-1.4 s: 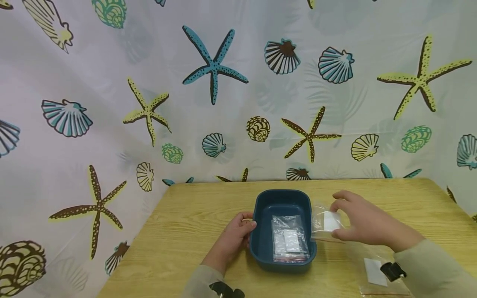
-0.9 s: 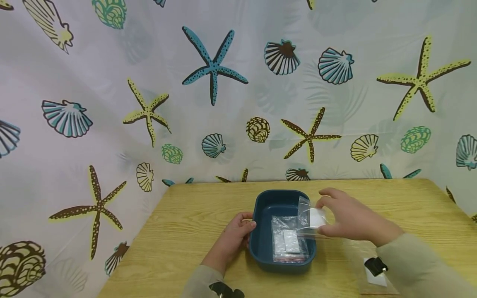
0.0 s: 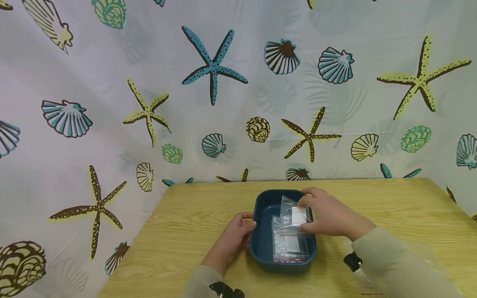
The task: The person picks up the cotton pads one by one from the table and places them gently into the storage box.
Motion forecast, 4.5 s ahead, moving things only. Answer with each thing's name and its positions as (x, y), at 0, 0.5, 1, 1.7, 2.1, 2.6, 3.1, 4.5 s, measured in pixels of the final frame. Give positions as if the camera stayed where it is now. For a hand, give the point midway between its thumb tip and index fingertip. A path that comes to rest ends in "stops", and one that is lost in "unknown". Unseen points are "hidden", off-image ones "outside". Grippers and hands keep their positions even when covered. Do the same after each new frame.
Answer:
cotton pad in clear zip bag: (295, 217) (293, 237) stops
cotton pad in clear zip bag: (374, 273) (374, 273) (374, 273) (374, 273) (374, 273) (374, 273) (373, 269) (370, 258)
right hand: (281, 211) (279, 212) (285, 212) (304, 217) (318, 225) (338, 243) (342, 257) (341, 250)

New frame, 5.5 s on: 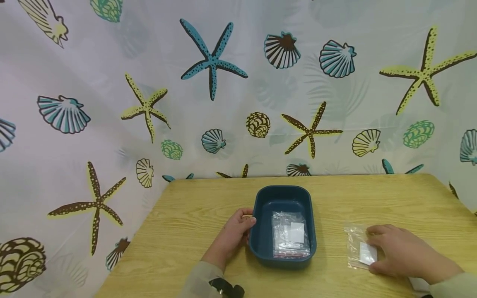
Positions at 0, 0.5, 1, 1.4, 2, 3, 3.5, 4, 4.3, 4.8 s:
cotton pad in clear zip bag: (366, 252) (360, 244) (348, 226) (335, 218) (309, 211) (284, 212) (287, 234) stops
right hand: (341, 245) (335, 239) (325, 222) (315, 215) (292, 208) (271, 207) (273, 207) (284, 207) (295, 209) (314, 213)

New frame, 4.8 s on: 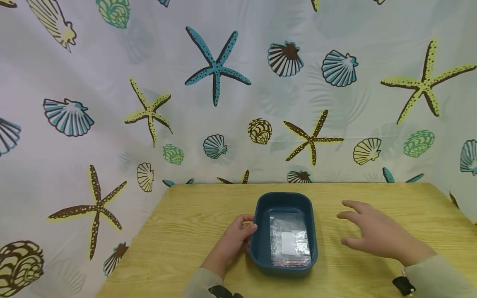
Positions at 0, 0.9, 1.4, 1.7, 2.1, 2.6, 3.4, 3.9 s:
cotton pad in clear zip bag: (417, 279) (417, 279) (417, 279) (417, 279) (413, 277) (412, 271) (414, 269) (412, 266)
right hand: (316, 220) (350, 228) (365, 239) (372, 250) (369, 258) (377, 254) stops

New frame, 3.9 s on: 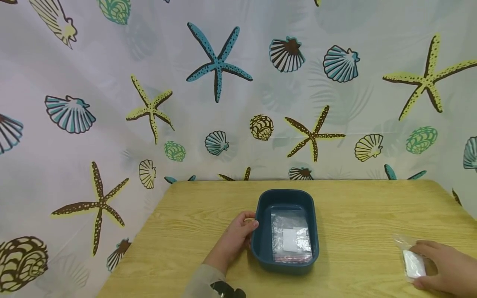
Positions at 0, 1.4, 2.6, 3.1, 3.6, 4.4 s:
cotton pad in clear zip bag: (414, 262) (406, 252) (339, 212) (305, 209) (288, 231) (288, 231)
right hand: (379, 253) (372, 243) (316, 207) (286, 205) (277, 207) (292, 223)

